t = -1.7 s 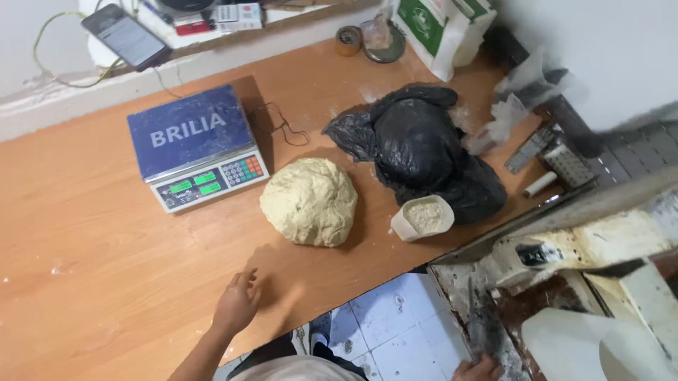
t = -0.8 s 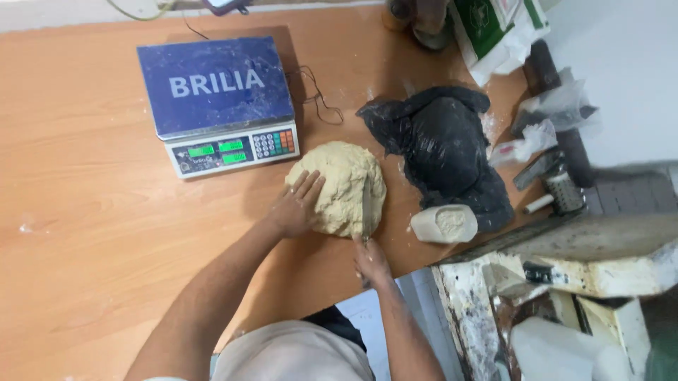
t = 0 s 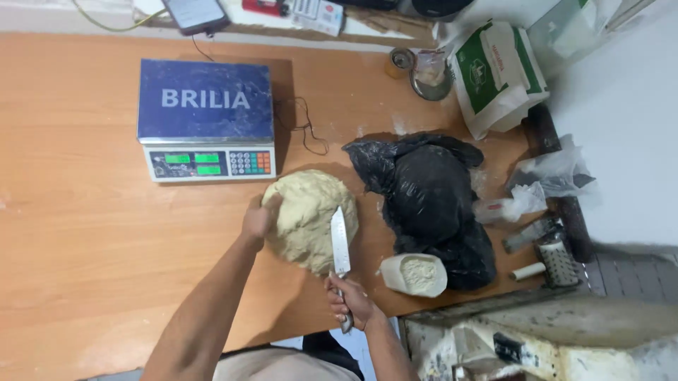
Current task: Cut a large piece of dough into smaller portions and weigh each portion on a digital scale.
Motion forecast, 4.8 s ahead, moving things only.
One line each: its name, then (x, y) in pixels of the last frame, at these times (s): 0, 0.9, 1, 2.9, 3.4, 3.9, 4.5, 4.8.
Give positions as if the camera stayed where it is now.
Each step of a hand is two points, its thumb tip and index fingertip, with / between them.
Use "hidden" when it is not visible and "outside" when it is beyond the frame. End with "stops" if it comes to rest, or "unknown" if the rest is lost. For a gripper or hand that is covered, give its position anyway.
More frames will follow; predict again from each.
kitchen knife: (341, 262) (345, 257) (342, 245) hidden hidden hidden (338, 331) (333, 264)
large dough mass: (310, 219) (319, 231) (319, 221) (311, 225) stops
left hand: (279, 200)/(271, 196) (297, 215)/(283, 199) (293, 217)/(278, 201) outside outside outside outside (255, 333)/(249, 323)
right hand: (334, 273)/(330, 288) (345, 277)/(353, 273) (340, 278)/(350, 274) unknown

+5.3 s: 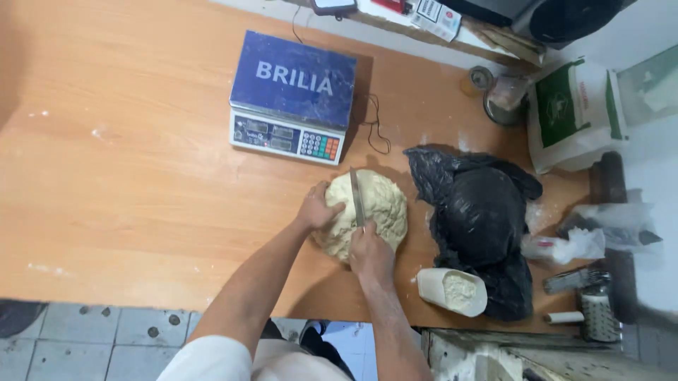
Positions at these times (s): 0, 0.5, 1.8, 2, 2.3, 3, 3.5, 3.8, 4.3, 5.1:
kitchen knife: (358, 206) (339, 236) (338, 290) (335, 220) (331, 262) (366, 307) (345, 289) (284, 251) (279, 274) (282, 279)
large dough mass: (363, 214) (354, 225) (355, 234) (363, 222) (378, 226) stops
medium dough slab: hidden hidden (312, 243) (320, 240) (312, 236) (323, 277) (310, 251) (305, 246) (300, 254) (306, 251)
left hand: (342, 207)/(325, 184) (324, 213)/(318, 189) (300, 220)/(293, 209) (319, 208)/(312, 190) (298, 228)/(297, 211) (320, 310)/(312, 277) (287, 286)/(283, 240) (264, 269)/(268, 241) (253, 259)/(254, 240) (252, 270)/(257, 242)
right hand: (358, 233)/(367, 231) (337, 252)/(349, 248) (338, 310)/(345, 307) (335, 244)/(345, 236) (335, 287)/(342, 280) (365, 333)/(373, 338) (347, 313)/(353, 311) (288, 287)/(298, 282) (278, 290)/(288, 276) (280, 307)/(289, 309)

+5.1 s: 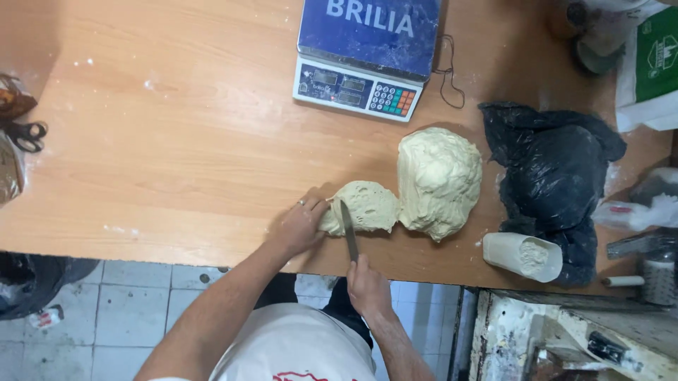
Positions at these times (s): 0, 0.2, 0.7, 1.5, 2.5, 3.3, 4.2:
kitchen knife: (351, 239) (347, 246) (362, 227) (443, 123) (372, 118) (337, 91) (364, 190)
blue digital scale: (366, 44) (366, 44) (366, 44) (380, 45) (349, 68) stops
small dough portion: (329, 220) (327, 218) (302, 158) (361, 31) (337, 56) (339, 69) (339, 69)
left hand: (324, 232)/(327, 203) (320, 232)/(323, 207) (314, 171)/(298, 128) (312, 68)/(299, 61) (330, 77)/(326, 35) (318, 94)/(314, 76) (316, 217)/(307, 185)
right hand: (352, 267)/(360, 268) (346, 269)/(354, 269) (359, 251)/(366, 252) (435, 128)/(429, 124) (370, 138)/(378, 138) (350, 111)/(356, 106) (370, 216)/(369, 215)

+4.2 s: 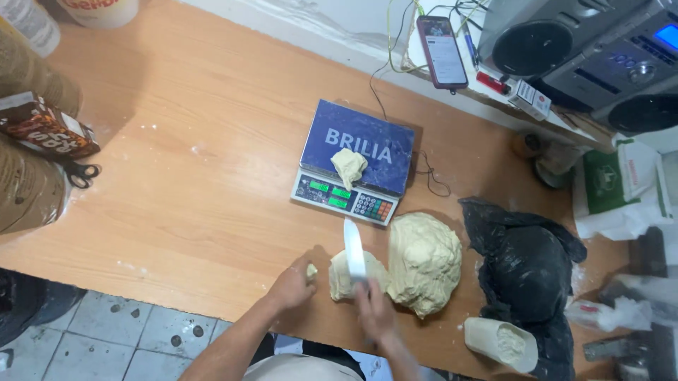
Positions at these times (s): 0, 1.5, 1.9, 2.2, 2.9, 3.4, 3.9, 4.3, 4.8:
kitchen knife: (357, 262) (392, 254) (358, 174) (346, 172) (380, 270) (381, 283) (333, 280) (320, 285) (356, 289)
small dough portion: (349, 166) (376, 154) (357, 162) stops
left hand: (312, 283)/(309, 253) (369, 159)/(373, 153) (343, 170)/(344, 163) (337, 172)/(337, 166) (339, 280)/(338, 268) (330, 270)/(330, 258) (317, 259)/(316, 253) (313, 259)/(313, 253) (343, 174)/(339, 169)
right hand: (360, 287)/(359, 286) (391, 266)/(390, 268) (365, 192)/(371, 193) (355, 194)/(360, 196) (374, 287)/(378, 286) (375, 300)/(378, 304) (335, 299)/(343, 300) (319, 313)/(325, 305) (349, 306)/(354, 307)

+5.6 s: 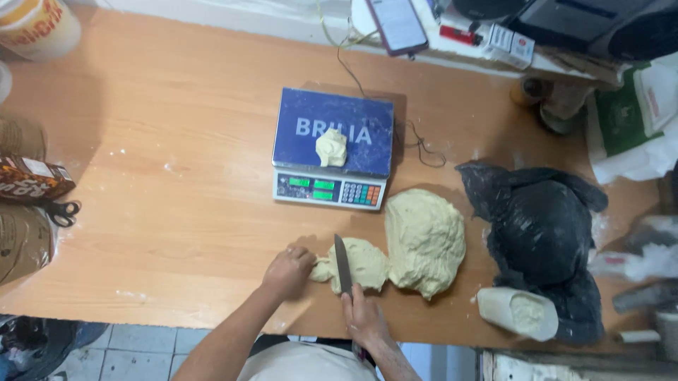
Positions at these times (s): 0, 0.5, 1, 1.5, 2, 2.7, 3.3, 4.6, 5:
kitchen knife: (344, 275) (319, 289) (323, 281) (312, 201) (311, 246) (322, 272) (361, 242) (347, 290) (361, 294)
medium dough slab: (358, 265) (358, 265) (358, 265) (358, 265) (358, 265) (358, 265) (368, 253) (365, 254) (368, 263)
small dough portion: (332, 147) (332, 147) (332, 147) (287, 156) (234, 219) (122, 154) stops
small dough portion: hidden hidden hidden hidden hidden hidden hidden (332, 259) (342, 274)
left hand: (309, 267)/(313, 260) (302, 260)/(300, 257) (310, 215)/(303, 202) (271, 135)/(288, 136) (228, 223)/(234, 206) (234, 213)/(230, 208) (351, 247)/(348, 227) (323, 272)/(328, 252) (337, 292)/(336, 266)
right hand: (344, 297)/(351, 292) (315, 310)/(324, 310) (318, 296)/(323, 294) (315, 221)/(320, 222) (306, 265)/(310, 273) (311, 286)/(315, 293) (359, 269)/(365, 272) (349, 325)/(355, 322) (373, 322)/(375, 316)

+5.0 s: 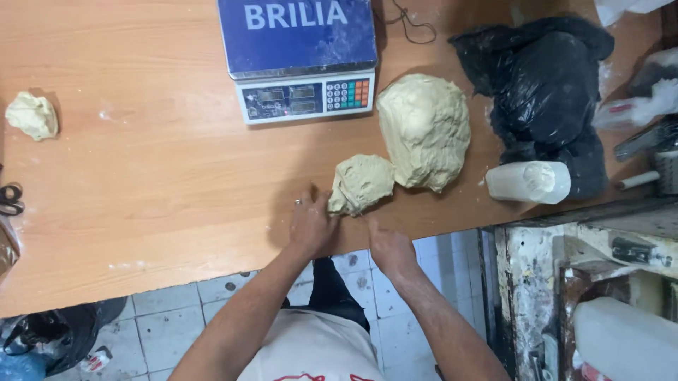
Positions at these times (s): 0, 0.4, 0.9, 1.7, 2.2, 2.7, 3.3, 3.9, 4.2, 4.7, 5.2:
kitchen knife: (360, 214) (356, 191) (367, 211) (368, 216) (359, 198) (371, 196) (349, 205) (345, 202) (346, 198) (356, 200) (355, 196)
small dough portion: (338, 200) (349, 194) (317, 192) (287, 31) stops
left hand: (336, 218)/(330, 192) (350, 214)/(335, 194) (317, 181)/(296, 160) (280, 193)/(275, 179) (263, 210)/(257, 205) (322, 186)/(319, 173) (326, 194)/(322, 189) (295, 146)/(289, 149) (284, 39)/(279, 41) (279, 120)/(271, 114) (321, 218)/(314, 207)
right hand: (377, 237)/(379, 231) (376, 219)/(373, 207) (376, 233)/(381, 228) (366, 230)/(374, 225) (359, 212)/(366, 209) (368, 212)/(375, 208) (351, 225)/(358, 223) (342, 226)/(351, 219) (344, 215)/(354, 209) (354, 223)/(362, 217) (354, 218)/(362, 212)

